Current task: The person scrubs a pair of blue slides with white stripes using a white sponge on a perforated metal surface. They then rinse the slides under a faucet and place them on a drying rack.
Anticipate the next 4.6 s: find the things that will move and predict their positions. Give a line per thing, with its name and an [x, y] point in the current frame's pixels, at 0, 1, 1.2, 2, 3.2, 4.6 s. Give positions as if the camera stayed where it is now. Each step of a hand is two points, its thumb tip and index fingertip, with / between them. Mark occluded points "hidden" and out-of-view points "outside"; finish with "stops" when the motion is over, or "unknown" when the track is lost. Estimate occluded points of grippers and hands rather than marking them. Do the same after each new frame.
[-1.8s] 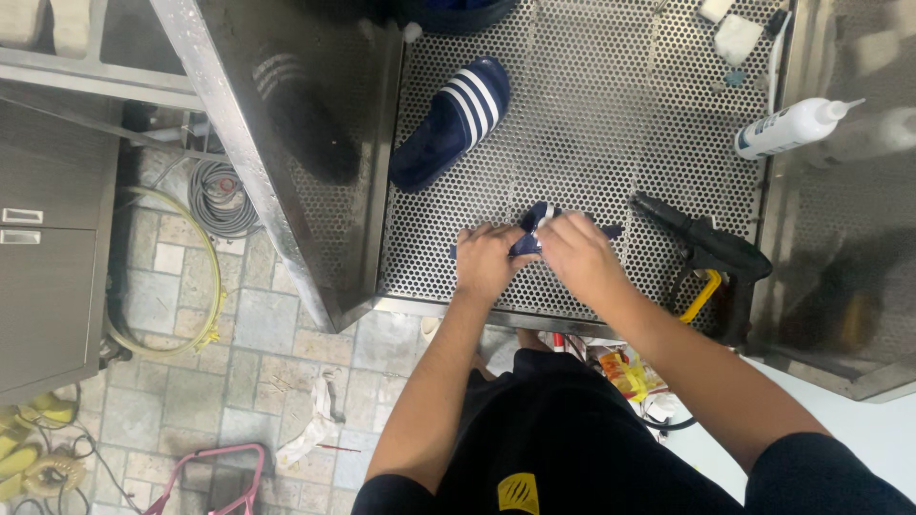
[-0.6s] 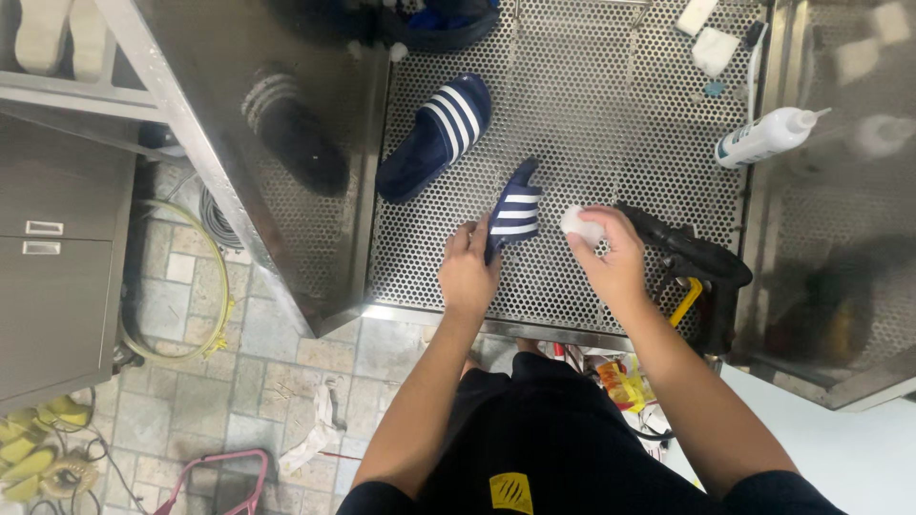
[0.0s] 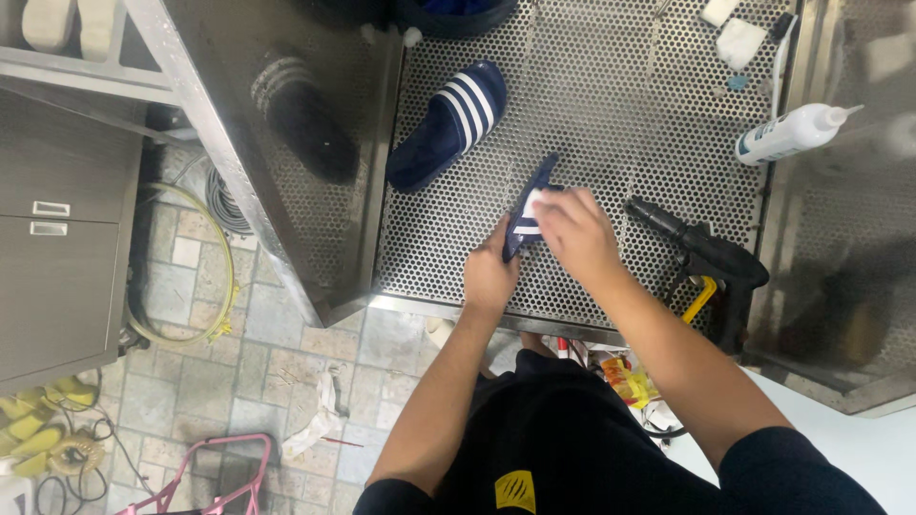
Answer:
navy slide with white stripes: [527, 215] [520, 225] [507, 250] [523, 246] [503, 243] [499, 244]
small white sponge: [537, 205] [520, 221] [535, 213] [563, 244] [556, 239] [543, 262]
left hand: [513, 252]/[503, 213] [509, 254]/[509, 215] [491, 253]/[506, 231] [503, 239]/[521, 221] [534, 243]/[514, 235] [531, 245]/[516, 235]
right hand: [534, 224]/[533, 213] [527, 233]/[522, 220] [543, 226]/[535, 212] [577, 255]/[565, 247] [558, 249]/[559, 237] [542, 273]/[544, 262]

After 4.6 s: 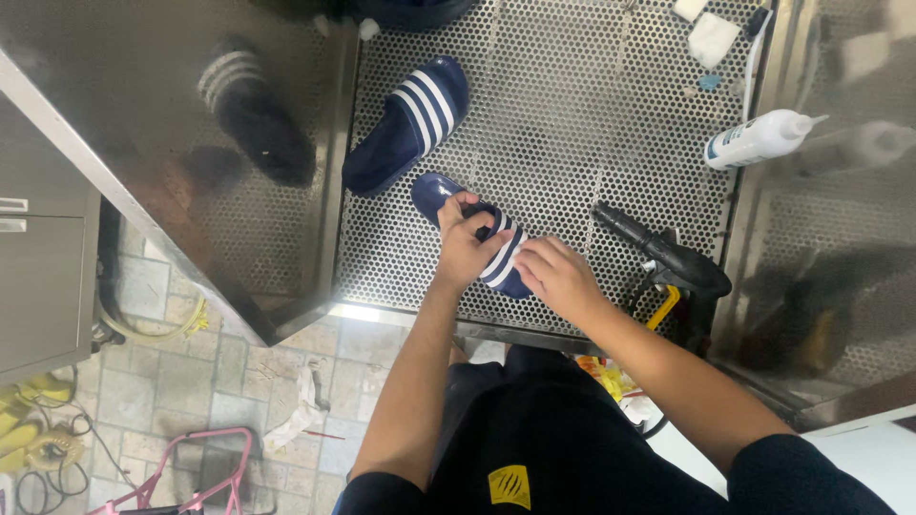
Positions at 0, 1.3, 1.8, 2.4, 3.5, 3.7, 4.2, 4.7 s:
navy slide with white stripes: [478, 236] [478, 234] [479, 233] [479, 235] [487, 233] [510, 244] stops
small white sponge: [521, 256] [548, 220] [509, 278] [529, 256] [536, 221] [545, 227] stops
left hand: [511, 237]/[496, 226] [512, 234]/[496, 225] [514, 233]/[496, 224] [514, 235]/[498, 225] [511, 230]/[501, 222] [525, 259]/[521, 249] [521, 264]/[509, 269] [518, 258]/[503, 269]
right hand: [521, 266]/[522, 256] [549, 218]/[558, 205] [507, 293]/[509, 280] [523, 274]/[528, 269] [539, 227]/[540, 224] [552, 236]/[550, 227] [549, 252]/[549, 240] [547, 240]/[548, 233]

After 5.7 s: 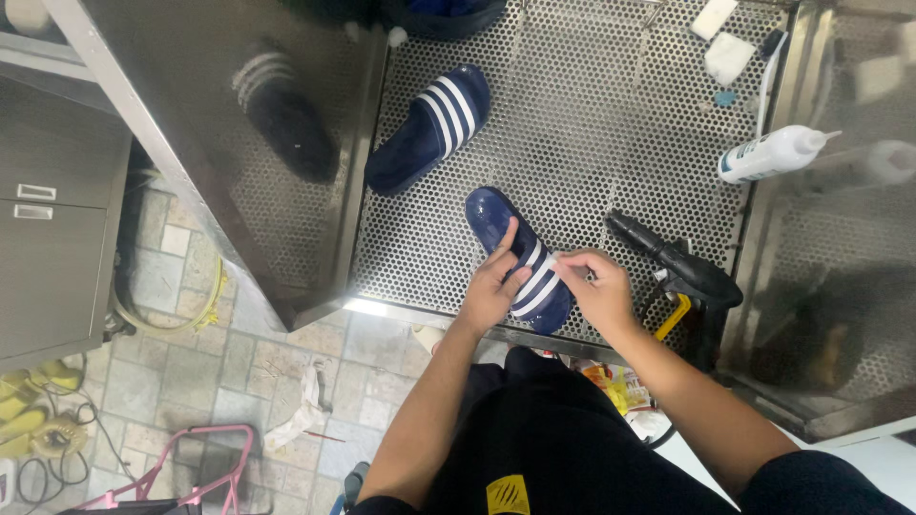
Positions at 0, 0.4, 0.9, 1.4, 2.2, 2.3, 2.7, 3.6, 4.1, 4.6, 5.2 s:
navy slide with white stripes: [518, 260] [517, 258] [517, 261] [516, 255] [522, 260] [524, 260] [529, 257] [534, 254] [537, 244] [514, 267] [517, 266]
small white sponge: [554, 265] [548, 243] [552, 246] [543, 260] [544, 274] [559, 255] [563, 246] [567, 262] [536, 279] [556, 248] [555, 255]
left hand: [528, 271]/[516, 273] [524, 265]/[525, 270] [528, 259]/[527, 266] [530, 254]/[529, 264] [536, 256]/[534, 266] [536, 257]/[534, 265] [541, 252]/[538, 262] [546, 255]/[528, 272] [545, 249]/[531, 266] [536, 264]/[527, 264] [539, 239]/[531, 250]
right hand: [557, 267]/[559, 262] [551, 249]/[553, 242] [551, 252]/[555, 248] [546, 272]/[549, 265] [548, 286]/[549, 279] [560, 268]/[562, 261] [565, 250]/[569, 243] [564, 277]/[570, 271] [532, 293]/[537, 289] [558, 259]/[562, 251] [557, 261]/[559, 250]

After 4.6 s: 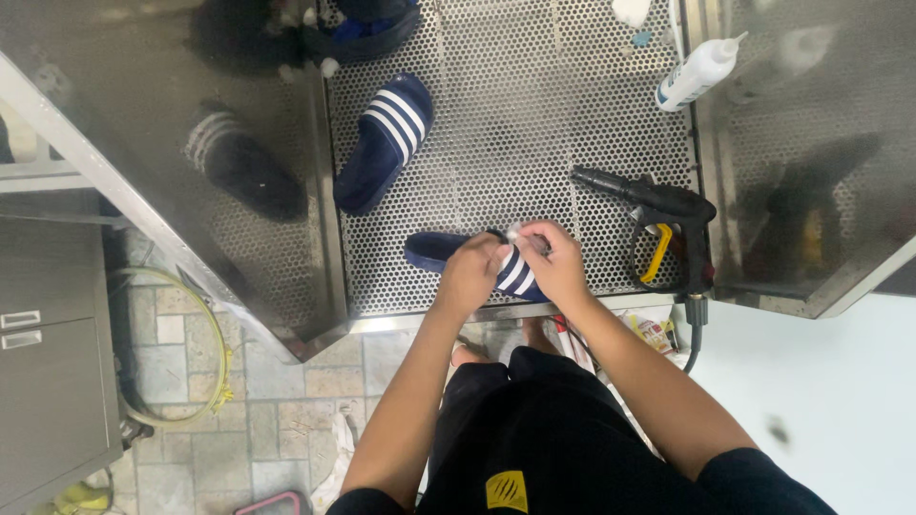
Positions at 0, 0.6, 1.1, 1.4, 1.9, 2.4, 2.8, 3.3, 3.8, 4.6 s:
navy slide with white stripes: [484, 262] [490, 262] [487, 274] [487, 274] [490, 274] [487, 276] [486, 277] [488, 277] [496, 278] [500, 269]
small white sponge: [515, 233] [516, 240] [509, 262] [513, 266] [518, 247] [526, 266] [510, 274] [522, 261] [536, 247] [527, 249]
left hand: [502, 253]/[495, 256] [502, 230]/[498, 244] [497, 242]/[495, 247] [500, 238]/[501, 250] [506, 237]/[501, 245] [505, 237]/[498, 252] [506, 238]/[500, 254] [499, 237]/[496, 247] [508, 294]/[488, 265] [512, 287]/[491, 263]
right hand: [520, 242]/[522, 235] [519, 245]/[518, 234] [510, 272]/[507, 263] [508, 272]/[507, 261] [518, 249]/[519, 242] [521, 274]/[520, 261] [510, 293]/[506, 283] [525, 263]/[527, 256] [528, 252]/[533, 238] [522, 268]/[519, 258]

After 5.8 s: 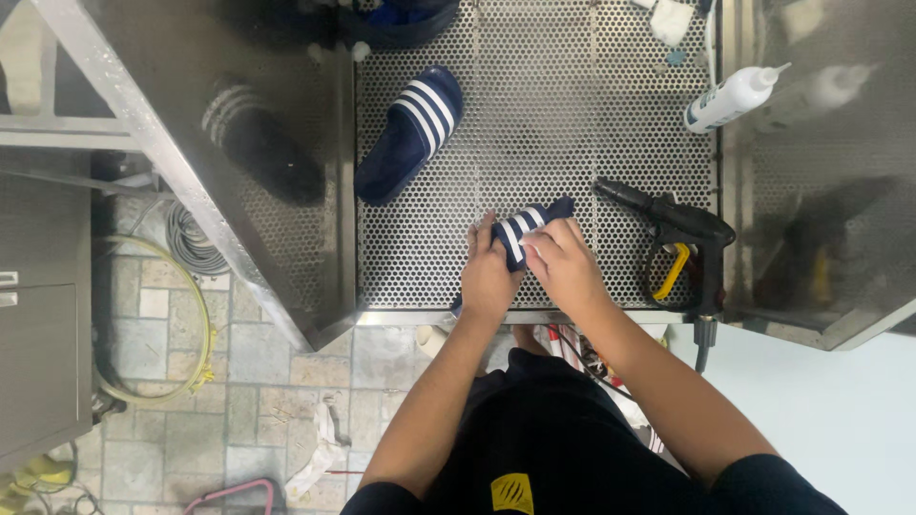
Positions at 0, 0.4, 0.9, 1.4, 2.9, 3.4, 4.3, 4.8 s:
navy slide with white stripes: [515, 246] [515, 241] [515, 247] [494, 237] [496, 237] [500, 241] [492, 251] [484, 254]
small white sponge: [530, 243] [562, 222] [574, 239] [556, 239] [546, 238] [567, 244] [551, 240] [536, 261]
left hand: [519, 267]/[504, 231] [522, 268]/[503, 234] [513, 272]/[505, 237] [524, 270]/[531, 217] [525, 271]/[531, 223] [526, 273]/[536, 222] [517, 294]/[515, 263] [510, 302]/[515, 244]
right hand: [529, 251]/[529, 240] [554, 227]/[556, 216] [567, 242]/[567, 232] [554, 253]/[553, 238] [542, 250]/[541, 238] [559, 241]/[562, 232] [552, 252]/[555, 241] [538, 276]/[538, 265]

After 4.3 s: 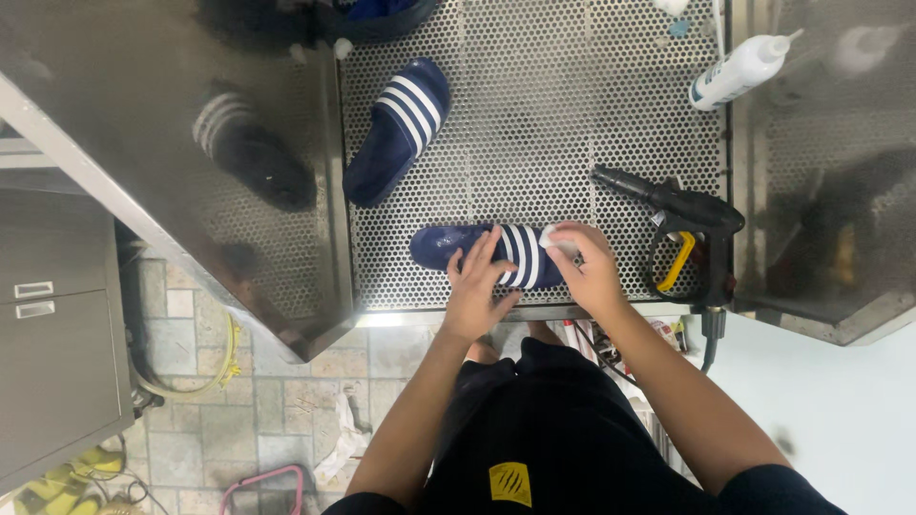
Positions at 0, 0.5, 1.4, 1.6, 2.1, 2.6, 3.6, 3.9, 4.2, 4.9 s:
navy slide with white stripes: [492, 253] [485, 257] [484, 262] [485, 262] [489, 265] [485, 282] [480, 273] stops
small white sponge: [551, 237] [536, 261] [523, 241] [534, 282] [518, 226] [516, 248] [496, 242] [499, 246] [503, 251] [519, 259]
left hand: [521, 294]/[516, 264] [515, 302]/[515, 244] [514, 305]/[504, 236] [515, 305]/[504, 235] [519, 295]/[493, 235] [505, 307]/[483, 278] [498, 288]/[478, 241] [499, 289]/[483, 242] stops
right hand: [552, 250]/[555, 238] [539, 275]/[539, 265] [527, 251]/[527, 243] [534, 291]/[532, 281] [521, 231]/[518, 225] [528, 258]/[521, 250] [504, 254]/[502, 249] [504, 255]/[503, 247] [508, 255]/[505, 249] [521, 274]/[516, 266]

